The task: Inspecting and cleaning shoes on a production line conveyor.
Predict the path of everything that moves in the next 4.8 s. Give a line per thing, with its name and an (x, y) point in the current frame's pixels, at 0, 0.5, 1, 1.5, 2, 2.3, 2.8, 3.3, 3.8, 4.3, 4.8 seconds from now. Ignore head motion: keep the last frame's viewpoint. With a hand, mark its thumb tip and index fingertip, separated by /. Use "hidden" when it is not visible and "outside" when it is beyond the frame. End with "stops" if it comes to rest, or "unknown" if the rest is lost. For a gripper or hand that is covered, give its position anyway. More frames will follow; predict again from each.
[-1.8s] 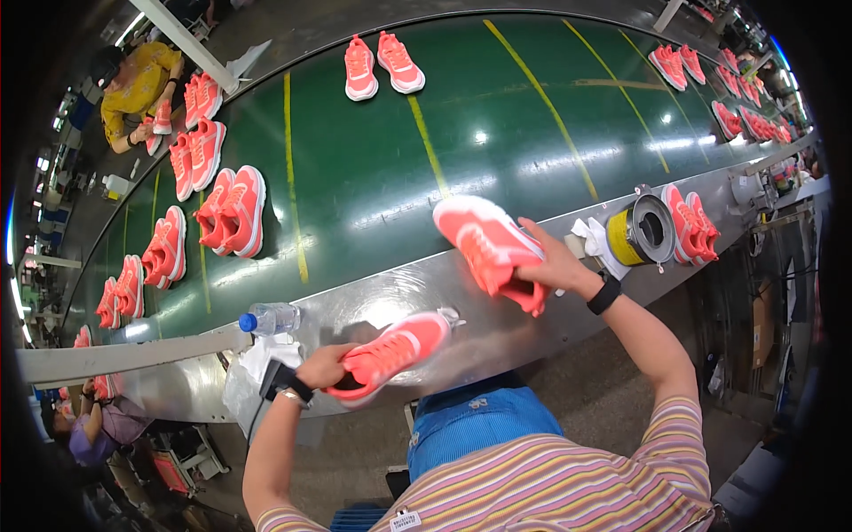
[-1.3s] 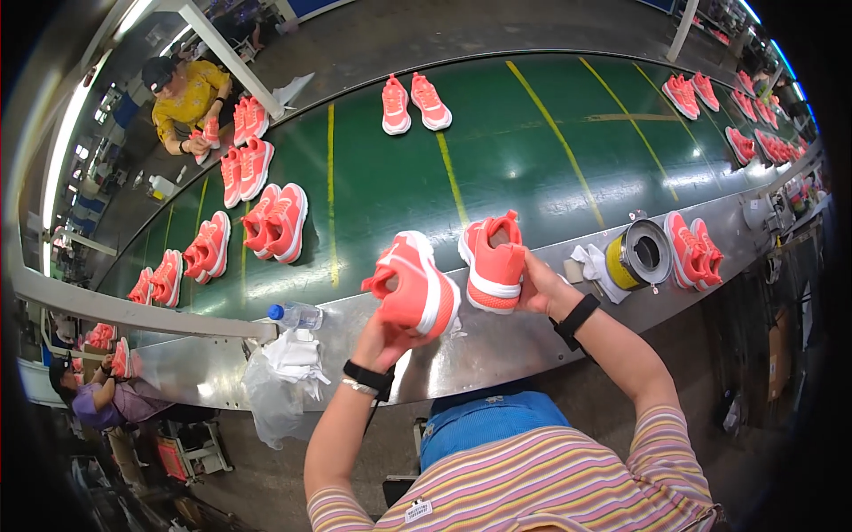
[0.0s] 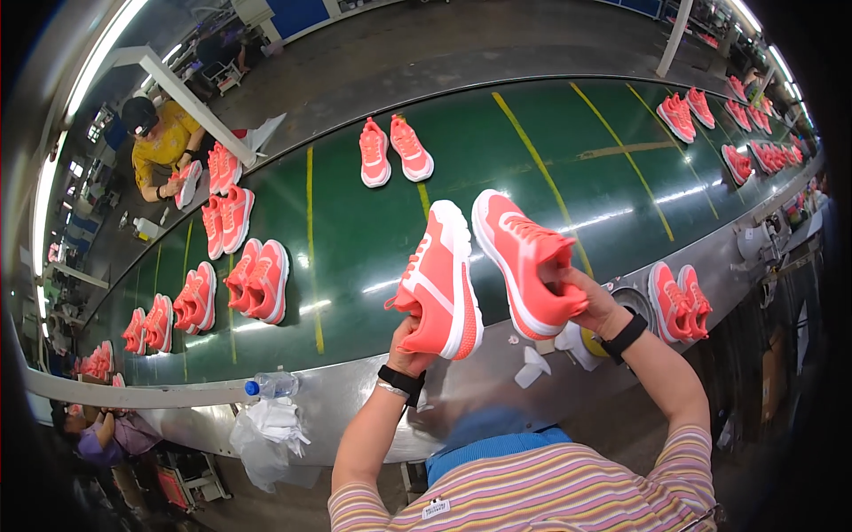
coral sneaker with white sole, left foot: (439, 282) (478, 258) (473, 261) (504, 229) (594, 184) (611, 193) stops
coral sneaker with white sole, right foot: (526, 263) (566, 215) (567, 204) (576, 194) (627, 183) (640, 194) stops
coral sneaker with white sole, left foot: (244, 275) (244, 275) (244, 275) (244, 275) (244, 275) (244, 275) (244, 275) (254, 279) (305, 397) (330, 419) (356, 439)
coral sneaker with white sole, right foot: (269, 282) (269, 282) (269, 282) (269, 282) (269, 282) (269, 282) (288, 275) (296, 275) (365, 397) (398, 409) (425, 418)
small crumpled white cloth: (426, 399) (426, 399) (426, 399) (426, 399) (426, 399) (426, 399) (426, 399) (426, 399) (413, 404) (456, 387) (456, 387)
left hand: (414, 315)/(431, 304) (452, 304)/(457, 285) (447, 306)/(451, 290) (479, 274)/(477, 253) (587, 214)/(570, 195) (583, 235)/(572, 220) (301, 311)/(293, 292) (291, 311)/(281, 289) (365, 454)/(355, 440) (358, 446)/(349, 434) (369, 460)/(373, 447)
right hand: (553, 272)/(536, 261) (566, 267)/(591, 205) (570, 251)/(588, 194) (572, 238)/(596, 194) (625, 203)/(628, 199) (655, 212)/(656, 210) (671, 260)/(664, 251) (490, 412)/(488, 402) (422, 411)/(417, 406) (415, 442)/(423, 410) (443, 432)/(436, 421)

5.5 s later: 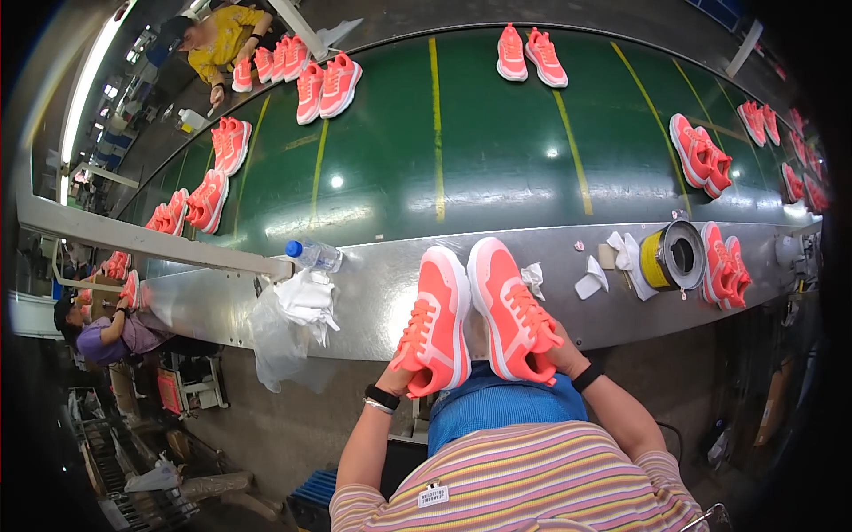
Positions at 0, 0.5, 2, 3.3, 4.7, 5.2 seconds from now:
coral sneaker with white sole, left foot: (437, 319) (352, 304) (421, 367) (494, 377) (421, 393) (432, 399)
coral sneaker with white sole, right foot: (511, 311) (465, 302) (453, 307) stops
small crumpled white cloth: (532, 279) (532, 279) (485, 374) (510, 393) (471, 368) (502, 389)
left hand: (424, 355)/(426, 336) (386, 347)/(361, 308) (381, 409)/(427, 373) (395, 412)/(452, 390) (392, 429)/(432, 394) (396, 439)/(435, 406)
right hand: (525, 338)/(523, 308) (486, 334)/(502, 288) (487, 376)/(485, 368) (510, 396)/(511, 389) (486, 385)/(481, 378) (503, 390)/(504, 387)

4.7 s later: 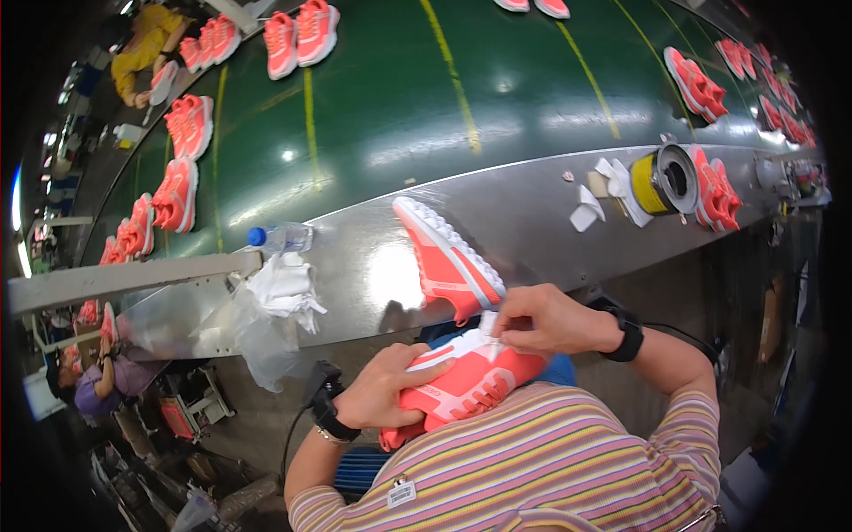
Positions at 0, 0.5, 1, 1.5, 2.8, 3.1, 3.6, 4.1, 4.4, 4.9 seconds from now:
coral sneaker with white sole, left foot: (466, 382) (473, 384) (477, 382) (475, 376) (360, 271) (370, 252) (384, 234) (400, 233) (405, 240) (397, 262)
coral sneaker with white sole, right foot: (447, 259) (447, 259) (447, 259) (447, 259) (450, 252) (441, 227) (440, 228) (448, 230) stops
small crumpled white cloth: (489, 326) (522, 341) (498, 342) (523, 324) (530, 214) (530, 214) (530, 214) (530, 214) (532, 218) (376, 223)
left hand: (416, 410)/(452, 363) (423, 419)/(457, 375) (424, 418)/(459, 374) (421, 413)/(456, 367) (374, 298)/(338, 272) (342, 249)/(360, 238) (395, 261)/(377, 238) (375, 259)/(383, 253) (386, 244)/(387, 243) (380, 266)/(384, 251)
right hand: (509, 341)/(503, 335) (525, 342)/(524, 338) (514, 344)/(516, 340) (527, 324)/(529, 319) (464, 265)/(466, 229) (466, 201)/(436, 211) (465, 226)/(447, 221) (496, 255)/(497, 226) (539, 222)/(537, 212) (393, 226)/(389, 219)

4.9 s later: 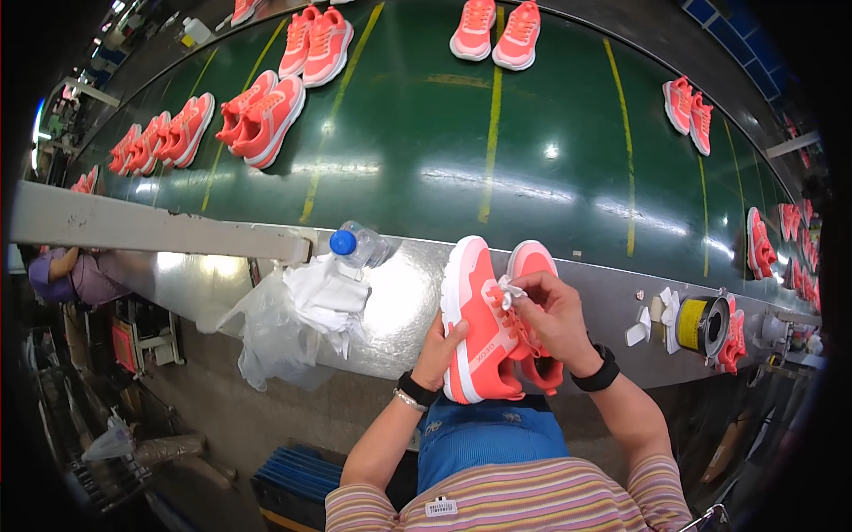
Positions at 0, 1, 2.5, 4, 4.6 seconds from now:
coral sneaker with white sole, left foot: (477, 322) (462, 392) (455, 394) (463, 376) (479, 323)
small crumpled white cloth: (510, 293) (440, 329) (437, 341) (515, 342) (577, 322)
left hand: (464, 322)/(461, 301) (444, 373)/(442, 356) (439, 377)/(441, 363) (434, 372)/(448, 361) (450, 319)/(461, 314)
right hand: (516, 298)/(512, 287) (447, 328)/(445, 328) (448, 341)/(441, 338) (529, 344)/(522, 336) (536, 409)/(530, 381)

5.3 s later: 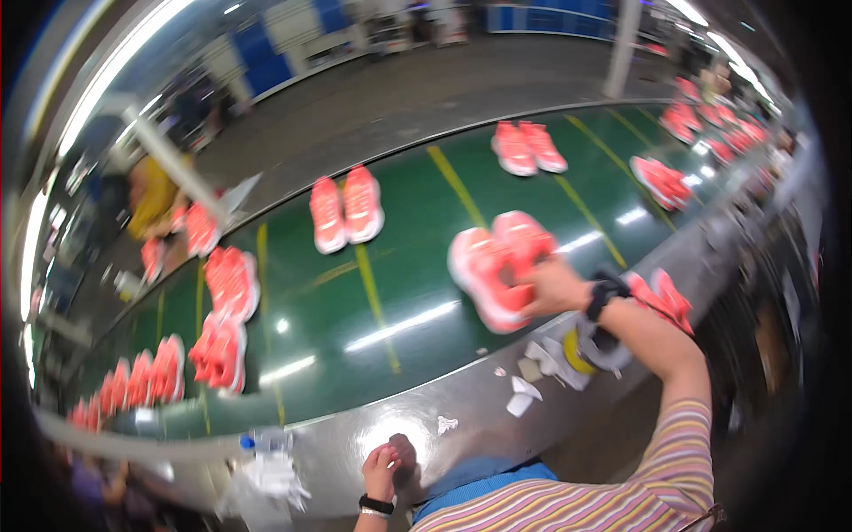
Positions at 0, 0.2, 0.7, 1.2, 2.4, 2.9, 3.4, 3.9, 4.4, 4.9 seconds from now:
coral sneaker with white sole, left foot: (487, 279) (543, 226) (553, 228) (533, 230) stops
coral sneaker with white sole, right foot: (528, 253) (566, 201) (572, 208) (564, 220) stops
coral sneaker with white sole, left foot: (208, 348) (208, 348) (208, 348) (219, 349) (357, 458) (360, 474) (356, 472) (345, 491) (335, 500) (330, 491)
coral sneaker with white sole, right foot: (229, 355) (229, 355) (229, 355) (246, 358) (414, 449) (414, 459) (417, 458) (381, 453) stops
left hand: (386, 448)/(389, 444) (423, 445)/(424, 441) (278, 411)/(268, 385) (243, 403)/(239, 384) (375, 496)/(356, 482) (366, 496)/(364, 480) (360, 494)/(362, 480) (357, 518)/(361, 501) (357, 531)/(363, 515) (338, 514)/(345, 499)
right hand: (525, 314)/(519, 291) (572, 246)/(559, 228) (600, 247)/(591, 226) (549, 356)/(545, 344) (431, 483)/(436, 444) (432, 475)/(427, 457) (436, 473)/(433, 454) (410, 482)/(388, 460) (353, 521)/(346, 513) (346, 497)/(353, 469)

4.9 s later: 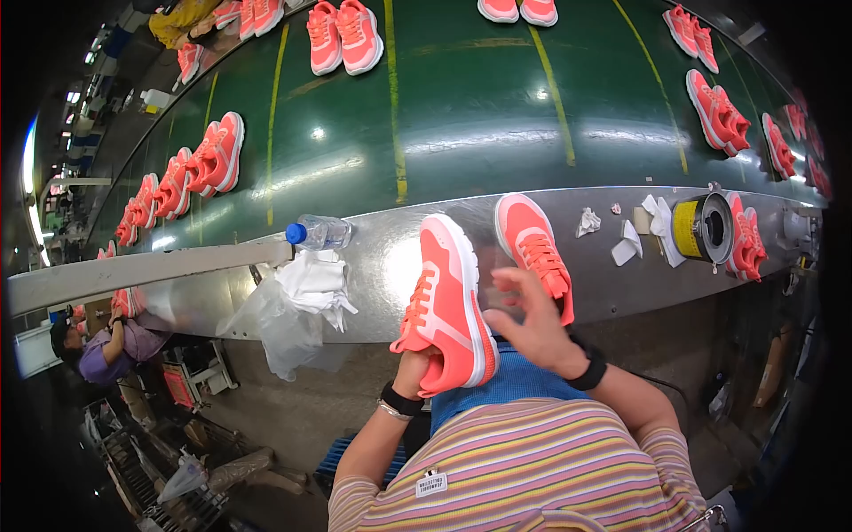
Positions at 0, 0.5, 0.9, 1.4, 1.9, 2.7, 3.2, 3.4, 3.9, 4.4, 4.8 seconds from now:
coral sneaker with white sole, left foot: (449, 306) (435, 302) (431, 300) (436, 292) (444, 277) (458, 281) (461, 281) (461, 280) (459, 282) stops
coral sneaker with white sole, right foot: (534, 257) (531, 255) (532, 260) (521, 273) (520, 266) (520, 256) stops
small crumpled white cloth: (588, 222) (588, 222) (588, 222) (588, 222) (588, 222) (560, 211) (451, 214) (448, 213) (446, 228) (437, 264) (443, 211)
left hand: (435, 338)/(442, 318) (419, 339)/(429, 317) (414, 335)/(422, 316) (436, 330)/(410, 295) (440, 328)/(397, 291) (442, 289)/(423, 266) (454, 291)/(430, 265) (455, 292)/(431, 266) (452, 292)/(428, 266) (445, 290)/(423, 264) (439, 288)/(422, 262)
right hand: (485, 316)/(497, 278) (538, 305)/(534, 296) (543, 287)/(551, 254) (540, 308)/(558, 257) (542, 303)/(562, 254) (560, 221)/(558, 211) (463, 222)/(458, 220) (458, 222)/(454, 222) (458, 229)/(452, 227) (450, 264)/(444, 263) (453, 220)/(447, 218)

